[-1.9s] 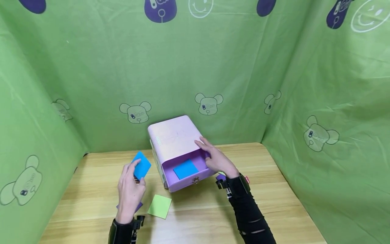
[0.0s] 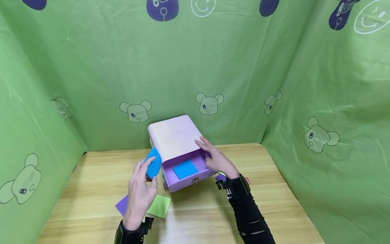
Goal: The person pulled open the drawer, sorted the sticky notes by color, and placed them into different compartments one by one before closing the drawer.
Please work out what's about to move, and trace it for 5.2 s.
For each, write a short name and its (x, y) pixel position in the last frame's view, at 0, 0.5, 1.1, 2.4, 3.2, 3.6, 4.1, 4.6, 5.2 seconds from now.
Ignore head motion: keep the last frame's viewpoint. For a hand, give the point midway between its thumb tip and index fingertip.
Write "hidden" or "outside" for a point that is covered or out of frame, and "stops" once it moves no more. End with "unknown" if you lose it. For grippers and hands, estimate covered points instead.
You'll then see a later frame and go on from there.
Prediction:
blue sticky note pad: (154, 163) (155, 163) (157, 163) (171, 163) (179, 164) (186, 165) stops
left hand: (165, 167) (167, 166) (170, 167) (181, 166) (188, 164) (193, 164) (197, 166) (199, 167) (199, 171)

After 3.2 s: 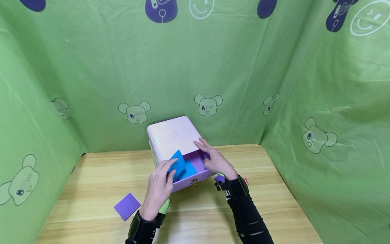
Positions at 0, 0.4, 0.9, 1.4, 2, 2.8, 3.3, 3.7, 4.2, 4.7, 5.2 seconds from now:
blue sticky note pad: (177, 165) (185, 166) stops
left hand: (186, 164) (192, 165) (196, 167) (198, 167) (198, 172) (196, 180) (198, 178) (200, 177) (200, 171) (199, 167) (196, 165)

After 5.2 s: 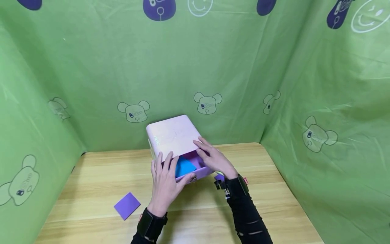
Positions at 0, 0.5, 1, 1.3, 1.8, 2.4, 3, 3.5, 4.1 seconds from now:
purple drawer: (187, 169) (186, 168) (186, 166) (185, 165) (185, 165) (184, 163) (183, 162) stops
left hand: (195, 165) (195, 164) (195, 162) (193, 160) (192, 159) (191, 158) stops

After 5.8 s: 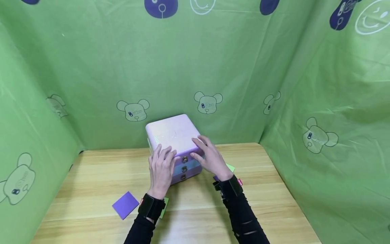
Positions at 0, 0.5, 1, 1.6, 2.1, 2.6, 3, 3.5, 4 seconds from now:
left hand: (188, 155) (188, 155) (188, 155) (201, 174) (198, 175) (197, 179) stops

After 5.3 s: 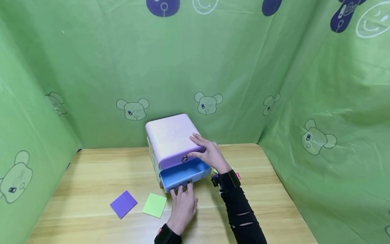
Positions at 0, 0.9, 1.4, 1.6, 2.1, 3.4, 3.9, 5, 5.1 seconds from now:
left hand: (204, 191) (208, 198) (209, 202) (209, 202) (206, 192) (166, 196) (167, 202) stops

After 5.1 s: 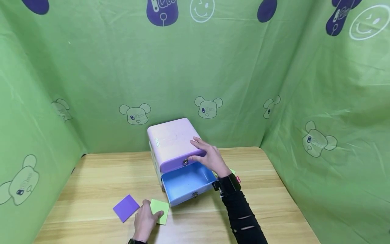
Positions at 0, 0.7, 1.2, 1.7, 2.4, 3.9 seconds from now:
green sticky note pad: (158, 211) (159, 212) (152, 206) (145, 195) (163, 183) (181, 180)
left hand: (166, 207) (164, 204) (156, 200) (148, 192) (165, 181) (184, 177)

